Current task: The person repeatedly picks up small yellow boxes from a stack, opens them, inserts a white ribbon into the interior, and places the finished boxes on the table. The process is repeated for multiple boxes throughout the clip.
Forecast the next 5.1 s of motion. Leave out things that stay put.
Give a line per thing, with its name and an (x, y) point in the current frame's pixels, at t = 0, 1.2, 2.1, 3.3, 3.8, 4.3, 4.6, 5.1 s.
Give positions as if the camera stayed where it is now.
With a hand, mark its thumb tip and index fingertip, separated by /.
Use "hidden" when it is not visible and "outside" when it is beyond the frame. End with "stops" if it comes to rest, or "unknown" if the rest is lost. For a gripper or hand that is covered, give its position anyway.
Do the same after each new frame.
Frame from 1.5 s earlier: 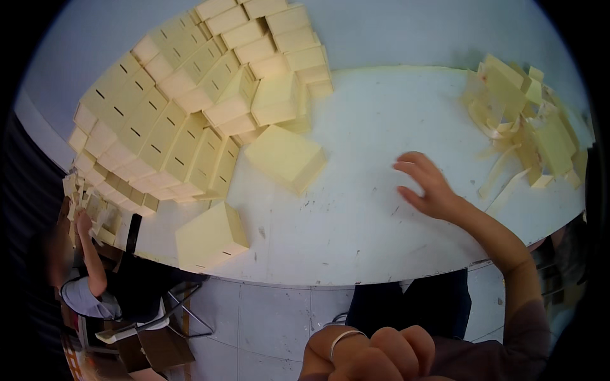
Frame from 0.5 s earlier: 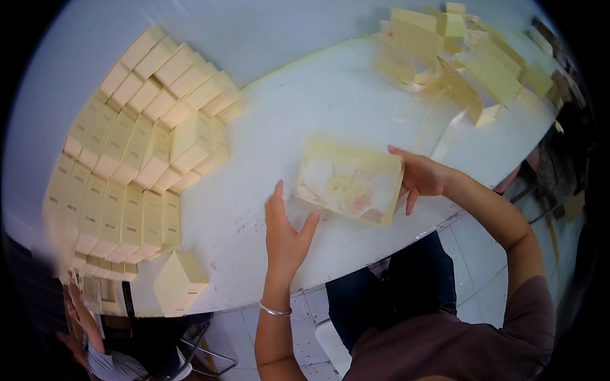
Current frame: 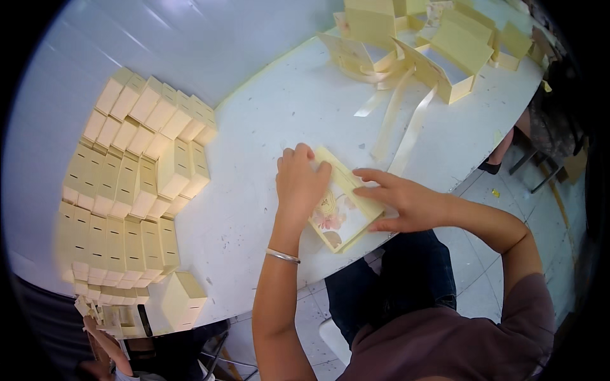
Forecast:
yellow gift box: (338, 202) (309, 211) (341, 196) (351, 193) (351, 193) (351, 193) (336, 204) (338, 208)
white satin ribbon: hidden hidden (340, 186) (380, 112) (285, 148) (376, 115) (386, 108) (396, 104)
left hand: (324, 167)/(310, 159) (270, 185)/(276, 172) (277, 204)/(296, 198) (270, 156)/(279, 159) (307, 146)/(301, 139) (263, 185)/(251, 165) (291, 221)/(264, 194) (306, 204)/(285, 180)
right hand: (374, 222)/(360, 193) (346, 255)/(347, 220) (392, 202)/(374, 184) (458, 86)/(445, 65) (300, 144)/(306, 143) (340, 169)/(342, 170) (348, 187)/(348, 190) (324, 201)/(322, 199)

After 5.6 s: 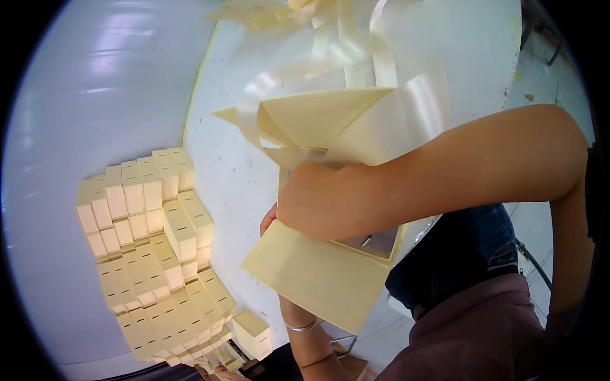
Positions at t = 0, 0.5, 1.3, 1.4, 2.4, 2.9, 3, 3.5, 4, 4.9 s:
yellow gift box: (334, 229) (338, 230) (342, 224) (342, 220) (281, 281) (281, 281) (281, 281) (281, 281) (281, 281) (321, 153)
white satin ribbon: (324, 67) (338, 64) (345, 49) (325, 54) (307, 181) (279, 190) (256, 207) (218, 264) (240, 243) (344, 124)
left hand: (282, 225)/(271, 208) (296, 229)/(281, 213) (313, 237)/(295, 223) (320, 234)/(301, 221) (261, 276)/(261, 278) (267, 314)/(232, 309) (300, 333)/(256, 323) (293, 256)/(294, 235) (252, 236)/(255, 225) (328, 222)/(319, 209)
right hand: (327, 215)/(323, 211) (310, 213)/(303, 215) (300, 224)/(298, 220) (315, 220)/(317, 215) outside unknown

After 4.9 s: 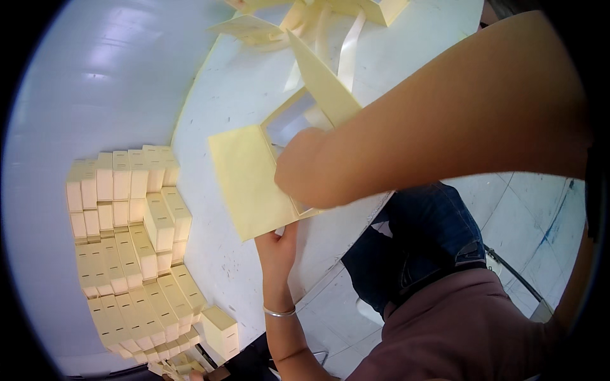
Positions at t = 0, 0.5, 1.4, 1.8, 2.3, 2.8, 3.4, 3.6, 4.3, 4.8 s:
yellow gift box: (295, 152) (309, 156) (305, 155) (304, 157) (302, 157) (303, 157) (299, 156) (321, 142) outside (332, 10)
yellow gift box: (219, 331) (219, 331) (219, 331) (219, 331) (219, 331) (219, 331) (219, 331) (219, 331) (219, 331) (255, 266)
white satin ribbon: (310, 119) (310, 188) (310, 182) (325, 184) (319, 187) (243, 189) (245, 210) (282, 194) (307, 118) (307, 118)
left hand: (296, 212)/(289, 200) (310, 201)/(305, 195) (311, 198)/(305, 188) (309, 197)/(299, 184) (304, 194)/(297, 180) (296, 199)/(300, 195) (301, 182)/(280, 150) (278, 197)/(278, 193) (206, 293)/(185, 296) (235, 282)/(216, 276)
right hand: (335, 182)/(327, 180) (323, 161)/(323, 161) (329, 167)/(340, 163) (315, 183)/(325, 179) (302, 189)/(313, 186) (322, 176)/(325, 167) (358, 206)/(331, 189) (369, 179)/(365, 161) outside (330, 248)/(288, 239)

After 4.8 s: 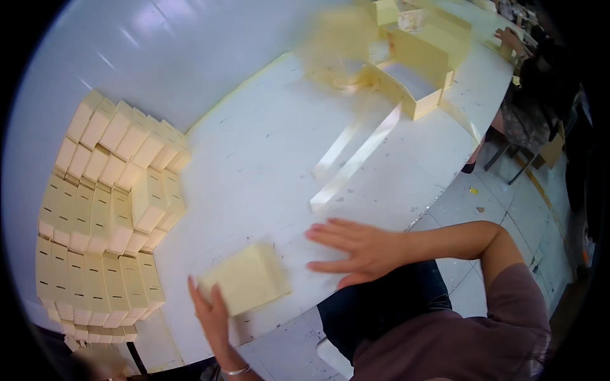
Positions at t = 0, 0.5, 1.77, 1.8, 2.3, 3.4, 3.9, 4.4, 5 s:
yellow gift box: (244, 280) (306, 217) (319, 215) (318, 217) (321, 239) (343, 224) (355, 219) stops
white satin ribbon: hidden hidden hidden hidden hidden (356, 245) (312, 177) (358, 184) (288, 187)
left hand: (214, 291)/(192, 278) (280, 258)/(270, 261) (307, 256)/(244, 227) (306, 257)/(244, 228) (273, 268)/(288, 271) (329, 309)/(356, 299) (311, 241)/(265, 196) (340, 161)/(339, 164) (259, 265)/(252, 261)
right hand: (344, 271)/(316, 251) (353, 221)/(364, 217) (310, 156)/(318, 168) (306, 155)/(313, 167) (259, 209)/(288, 192) (341, 213)/(337, 211) (329, 167)/(348, 164) (374, 171)/(385, 164) (334, 220)/(331, 221)

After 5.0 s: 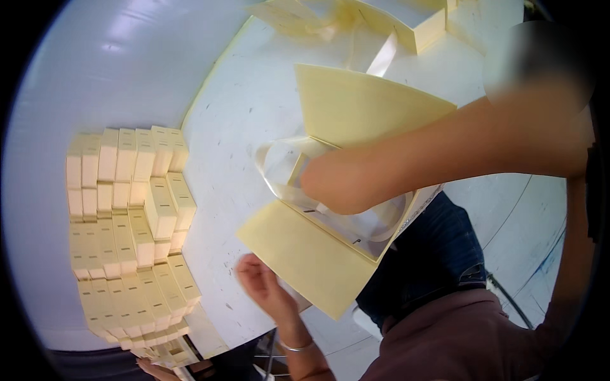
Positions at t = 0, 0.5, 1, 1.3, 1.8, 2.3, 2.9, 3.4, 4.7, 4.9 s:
white satin ribbon: (276, 167) (280, 157) (278, 158) (291, 157) (342, 117) (300, 117) (343, 195) (344, 210) (340, 191) (352, 184)
left hand: (265, 258)/(257, 254) (316, 267)/(314, 266) (308, 246)/(306, 248) (276, 245)/(274, 247) (245, 285)/(239, 284) (347, 217)/(291, 163) (313, 199)/(310, 196) (273, 285)/(272, 282) (257, 292)/(247, 293) (302, 266)/(255, 240)
right hand: (337, 195)/(336, 195) (324, 190)/(323, 191) (319, 203)/(320, 203) (348, 167)/(343, 166) outside (257, 91)/(233, 102) (322, 150)/(270, 110) (378, 226)/(377, 223) (385, 230)/(372, 211) (394, 267)/(389, 236)

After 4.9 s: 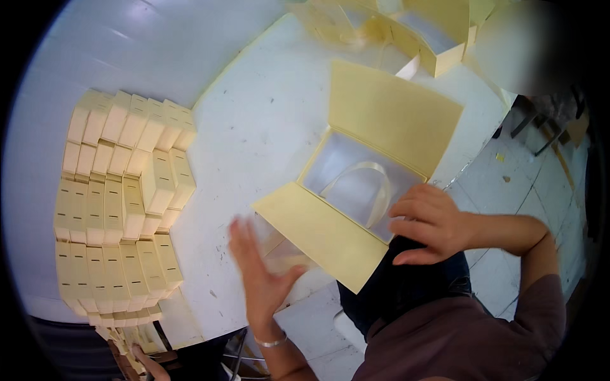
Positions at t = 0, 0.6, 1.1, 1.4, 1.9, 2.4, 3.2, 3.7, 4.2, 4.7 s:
yellow gift box: (360, 186) (377, 153) (422, 39) outside outside stops
yellow gift box: (156, 181) (156, 181) (156, 181) (156, 181) (150, 184) (226, 175) (320, 161) (322, 169) (344, 141) (346, 141)
white satin ribbon: (362, 176) (324, 253) (387, 111) stops
white satin ribbon: hidden hidden hidden hidden hidden hidden hidden hidden (361, 157) (368, 170)
left hand: (297, 258)/(253, 227) (318, 260)/(315, 255) (333, 221)/(319, 216) (192, 212)/(170, 211) (165, 175)/(148, 189) (195, 210)/(234, 194) (337, 165)/(308, 120) (287, 184)/(253, 145) (291, 195)/(254, 166) (298, 176)/(250, 148)
right hand: (394, 259)/(393, 227) (380, 220)/(387, 212) (434, 80)/(436, 76) (457, 41)/(448, 16) (463, 70)/(454, 46) (387, 150)/(378, 100) (365, 170)/(356, 120) (319, 157)/(299, 132) (360, 60)/(344, 52) (356, 156)/(352, 152)

